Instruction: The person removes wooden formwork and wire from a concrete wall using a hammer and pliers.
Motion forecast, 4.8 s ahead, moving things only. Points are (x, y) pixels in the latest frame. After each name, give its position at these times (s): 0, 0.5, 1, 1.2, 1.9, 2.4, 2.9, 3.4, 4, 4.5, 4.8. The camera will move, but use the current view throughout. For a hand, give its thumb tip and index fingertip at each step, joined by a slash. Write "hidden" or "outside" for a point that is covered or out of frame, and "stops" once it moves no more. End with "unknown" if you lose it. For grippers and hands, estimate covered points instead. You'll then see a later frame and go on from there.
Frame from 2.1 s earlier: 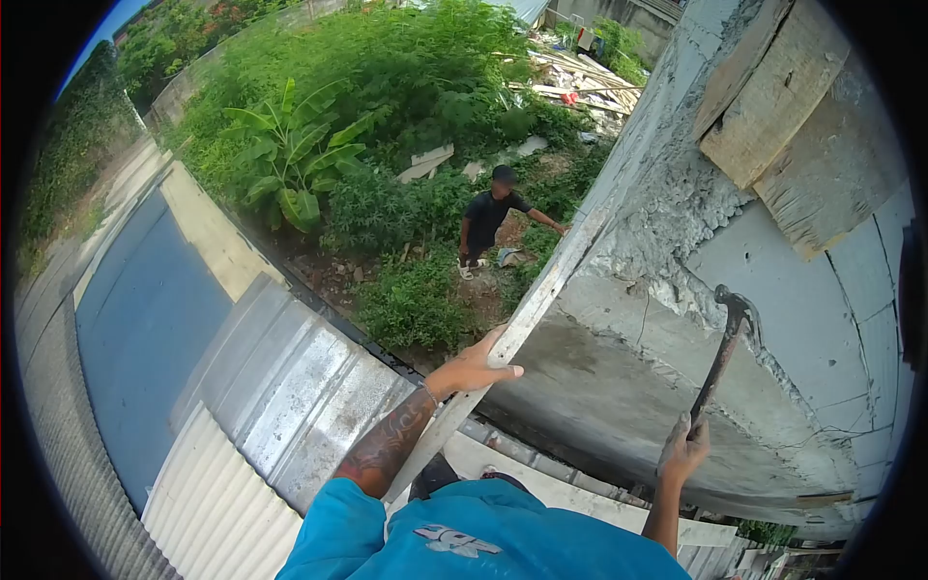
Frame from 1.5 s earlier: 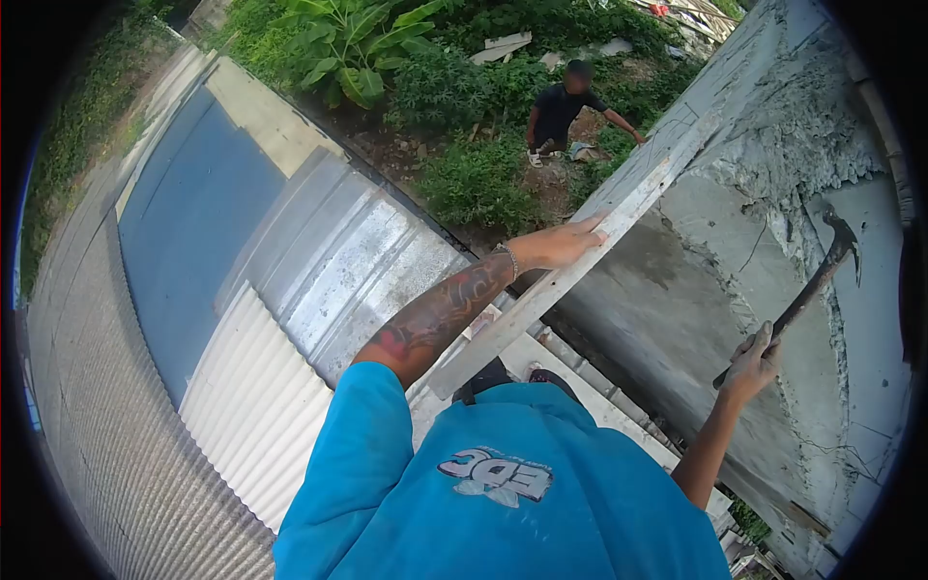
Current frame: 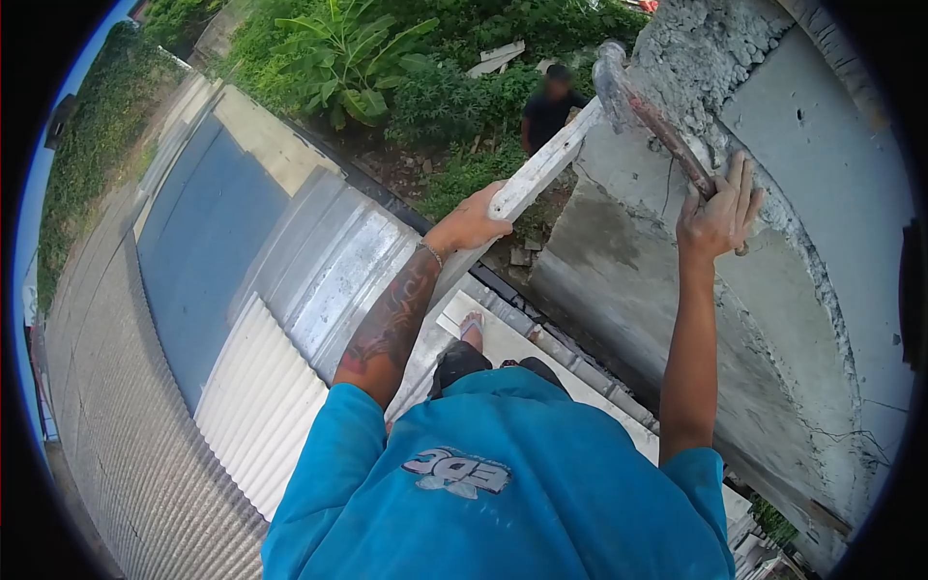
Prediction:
claw hammer: (667, 138) (663, 132) (652, 131) (560, 63) (514, 1) (492, 3) (512, 12) (551, 36) (522, 7) outside outside
right hand: (695, 177)/(715, 180) (695, 180)/(712, 178) (696, 189)/(704, 183) (613, 109)/(631, 91) outside (522, 6)/outside (534, 10)/(546, 2) (561, 22)/(571, 10) outside outside outside

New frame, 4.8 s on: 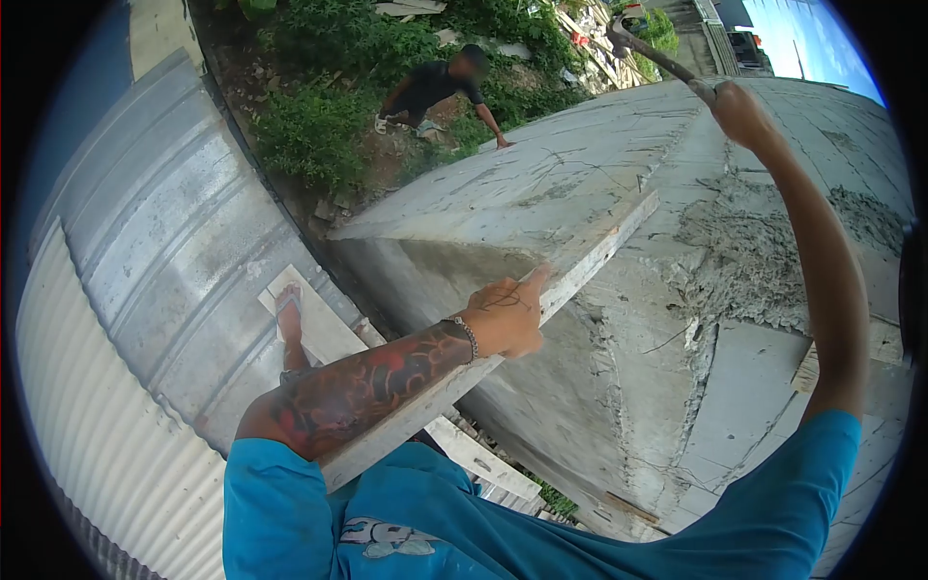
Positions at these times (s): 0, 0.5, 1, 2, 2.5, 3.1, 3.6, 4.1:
claw hammer: (670, 67) (692, 59) (692, 123) (694, 67) (707, 39) (693, 150) (703, 108) (721, 104)
right hand: (692, 95)/(716, 116) (702, 92)/(723, 118) (713, 145)/(736, 175) (711, 103)/(727, 128) (704, 77)/(719, 103) (707, 156)/(730, 168) (719, 125)/(747, 147) (735, 131)/(760, 155)

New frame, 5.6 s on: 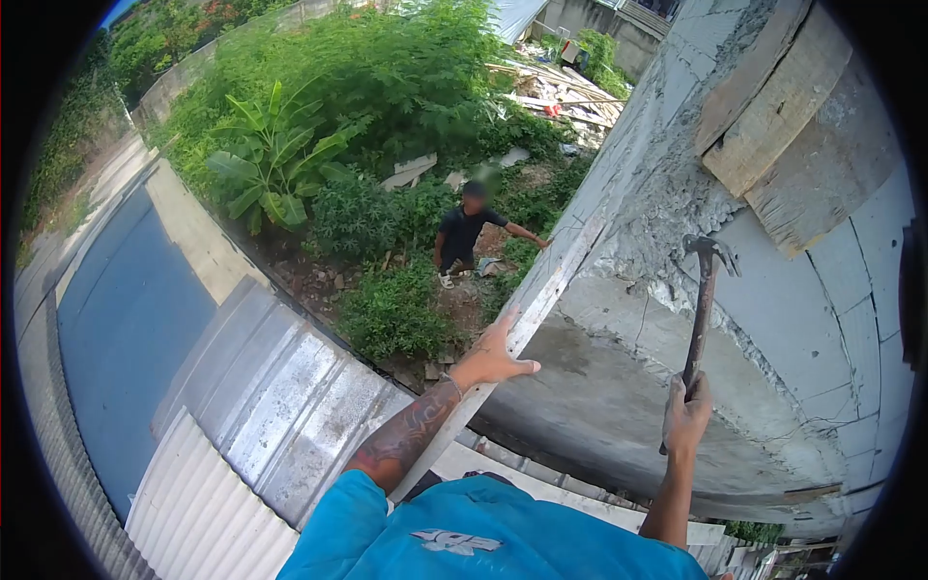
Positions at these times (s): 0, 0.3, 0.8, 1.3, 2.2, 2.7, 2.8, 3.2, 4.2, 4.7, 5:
claw hammer: (699, 331) (548, 149) (517, 135) (552, 187) (565, 190) (547, 183) (510, 150) (546, 172) (512, 158) (547, 407) (581, 417)
long whitish wooden plank: (503, 358) (501, 359) (505, 366) (506, 372) (507, 375) (507, 372) (507, 373) (506, 372) (506, 369) (507, 358) (518, 344)
left hand: (530, 367)/(514, 309) (517, 355)/(517, 304) (519, 356)/(518, 306) (519, 353)/(518, 306) (521, 357)/(521, 310) (515, 345)/(513, 296) (520, 356)/(519, 308) (514, 351)/(514, 304) (519, 357)/(519, 308) (523, 356)/(519, 303) (534, 353)/(529, 304)
right hand: (677, 380)/(679, 385) (584, 190)/(596, 177) (548, 157)/(562, 149) (567, 183)/(583, 173) (579, 197)/(597, 191) (579, 173)/(583, 172) (541, 143)/(548, 138) (575, 164)/(579, 158) (550, 170)/(559, 162) (555, 434)/(580, 437) (568, 442)/(584, 449)

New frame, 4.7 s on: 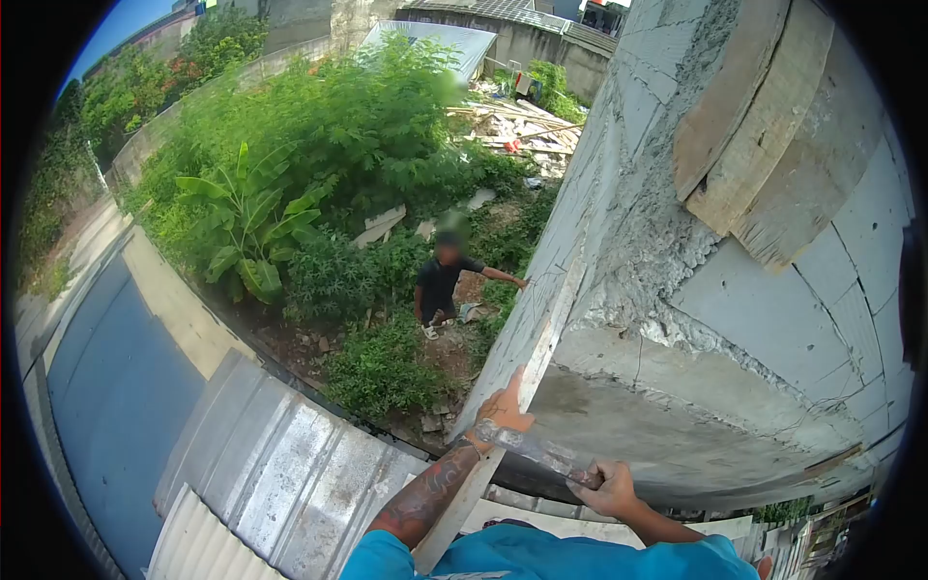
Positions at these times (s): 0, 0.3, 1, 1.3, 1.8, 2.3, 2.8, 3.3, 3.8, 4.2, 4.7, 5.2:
claw hammer: (558, 464) (594, 468) (727, 332) (730, 330) (727, 334) (725, 333) (692, 411) (609, 363) (561, 371) (500, 239) (532, 237) (481, 196)
long whitish wooden plank: (510, 420) (520, 407) (515, 412) (521, 402) (523, 404) (520, 393) (520, 391) (523, 395) (525, 398) (549, 413) (533, 414) (529, 415)
left hand: (526, 417)/(514, 365) (537, 413)/(525, 365) (534, 405)/(521, 385) (539, 404)/(524, 384) (537, 405)/(522, 381) (548, 389)/(529, 345) (543, 387)/(527, 344) (541, 389)/(525, 348) (541, 389)/(526, 350) (548, 389)/(546, 353) (532, 380)/(522, 351) (534, 382)/(523, 350)
right hand: (571, 487)/(596, 485) (584, 493)/(601, 495) (709, 332)/(711, 334) (709, 330)/(711, 333) (707, 330)/(708, 334) (703, 329)/(708, 333) (674, 417)/(673, 415) (605, 401)/(611, 400) (564, 394)/(564, 381) (520, 243)/(533, 230) (546, 238)/(558, 224) (506, 198)/(514, 186)

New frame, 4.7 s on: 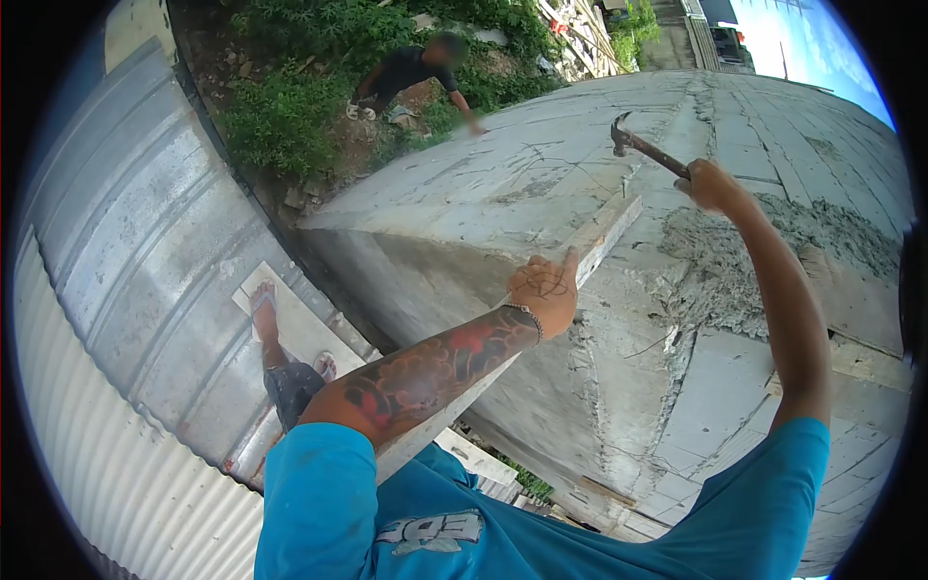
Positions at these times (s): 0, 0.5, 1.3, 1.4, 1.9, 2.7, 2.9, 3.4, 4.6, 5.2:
claw hammer: (661, 158) (670, 81) (680, 167) (673, 167) (670, 192) (671, 187) (688, 102) (727, 91) (481, 454) (497, 430)
long whitish wooden plank: (529, 329) (525, 329) (522, 330) (523, 330) (521, 335) (519, 334) (521, 330) (519, 333) (517, 311) (516, 301)
right hand: (679, 178)/(694, 179) (695, 115)/(708, 116) (688, 187)/(704, 203) (686, 184)/(705, 204) (689, 192)/(710, 216) (681, 178)/(708, 209) (694, 105)/(719, 145) (714, 90)/(728, 136) (476, 473)/(466, 488) (488, 447)/(469, 460)

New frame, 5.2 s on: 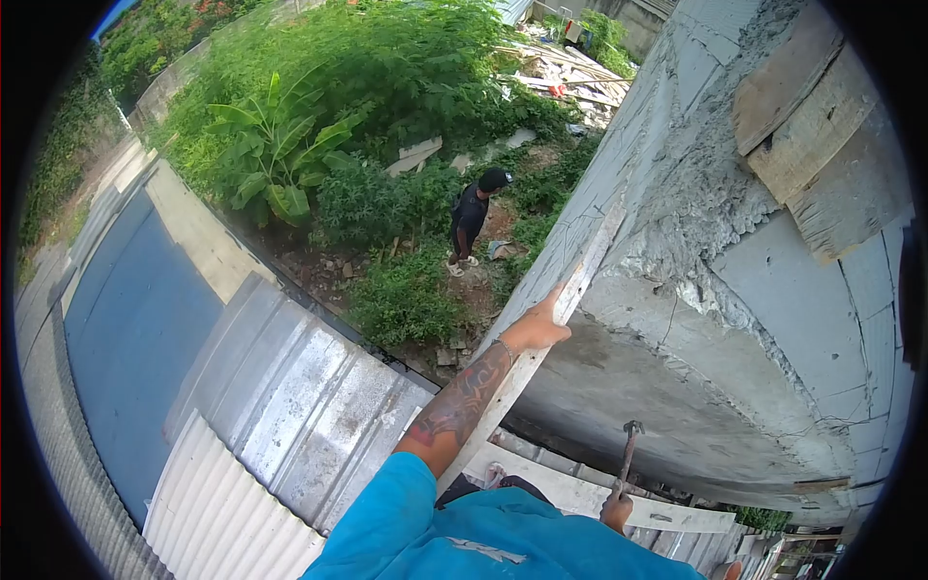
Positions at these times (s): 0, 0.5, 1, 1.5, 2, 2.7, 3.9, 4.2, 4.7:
claw hammer: (625, 467) (608, 493) (616, 485) (589, 485) (586, 482) (580, 475) hidden hidden (575, 484)
long whitish wooden plank: (534, 345) (534, 353) (537, 350) (535, 352) (528, 359) hidden (527, 361) stops
left hand: (567, 333)/(559, 284) (560, 348)/(549, 331) (558, 350)/(552, 338) (564, 348)/(553, 338) (557, 357)/(526, 321) unknown
right hand: (618, 485)/(606, 503) (603, 506)/(598, 522) (608, 501)/(601, 515) (579, 510)/(581, 513) (579, 482)/(585, 483) (566, 449)/(574, 445) (518, 340)/(536, 332) (521, 338)/(537, 329) (565, 477)/(571, 481)

